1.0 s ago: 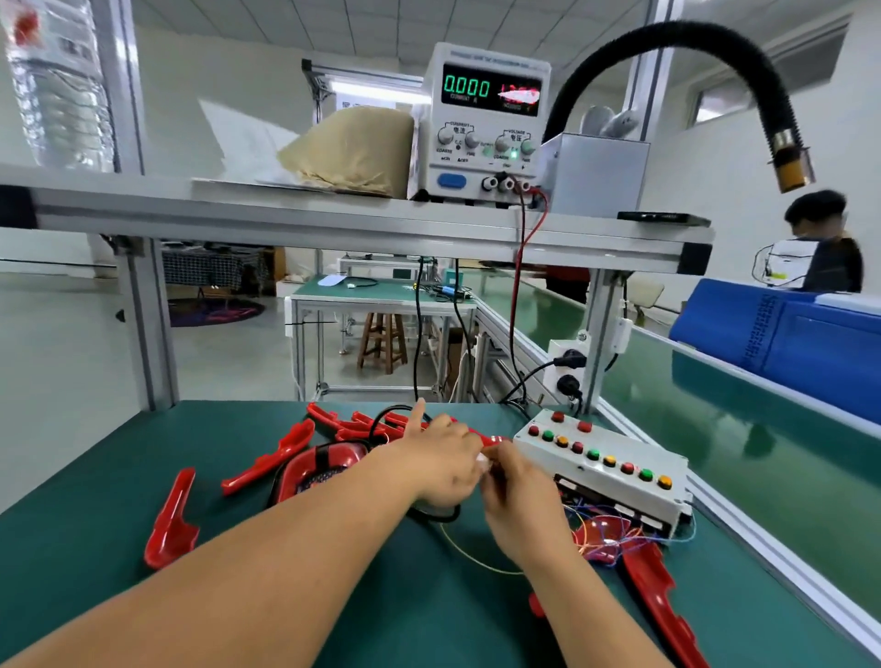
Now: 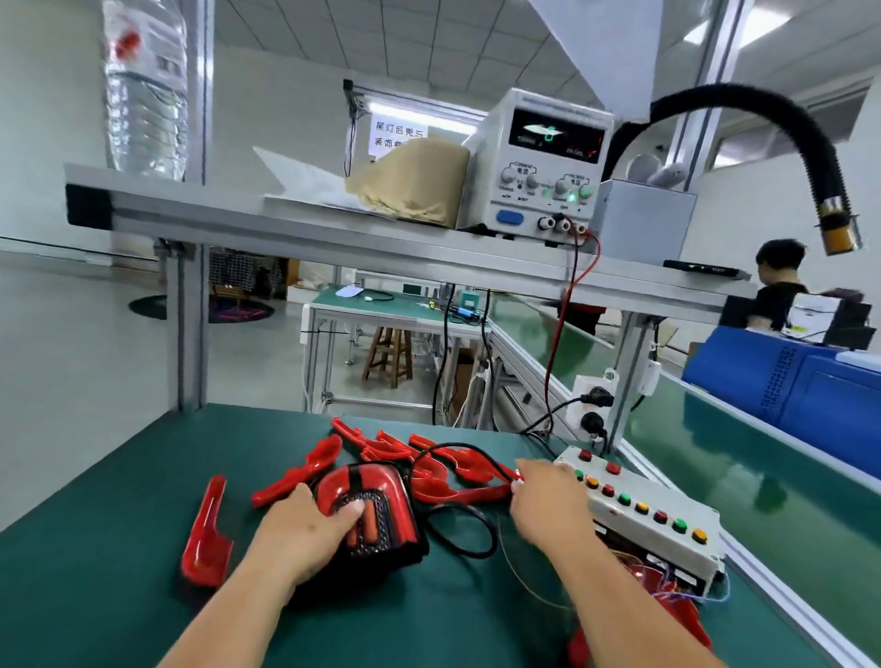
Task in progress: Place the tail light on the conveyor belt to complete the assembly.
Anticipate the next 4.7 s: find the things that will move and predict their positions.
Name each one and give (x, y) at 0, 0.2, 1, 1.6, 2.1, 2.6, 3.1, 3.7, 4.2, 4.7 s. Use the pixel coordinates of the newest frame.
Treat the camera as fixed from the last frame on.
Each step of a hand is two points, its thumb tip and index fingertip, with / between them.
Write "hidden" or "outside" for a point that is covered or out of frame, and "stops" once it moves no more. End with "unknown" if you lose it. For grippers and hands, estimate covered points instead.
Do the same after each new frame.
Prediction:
red and black tail light with cable: (369, 512) (370, 514) (362, 488) (336, 462) (371, 457) (351, 449) (404, 480) (865, 516) outside (813, 442)
left hand: (358, 501)/(326, 502) (370, 502)/(332, 506) (355, 476)/(361, 472) (333, 449)/(345, 444) (343, 438)/(371, 437) (331, 434)/(357, 429) (387, 452)/(361, 418) (784, 486)/(806, 497) (872, 494)/(856, 470) (749, 454)/(757, 437)
right hand: (516, 477)/(516, 472) (509, 485)/(511, 460) (496, 475)/(491, 452) (425, 450)/(423, 437) (477, 422)/(457, 416) (461, 453)/(451, 427) (461, 452)/(426, 461) outside/(862, 503) outside (878, 462)/(855, 442)

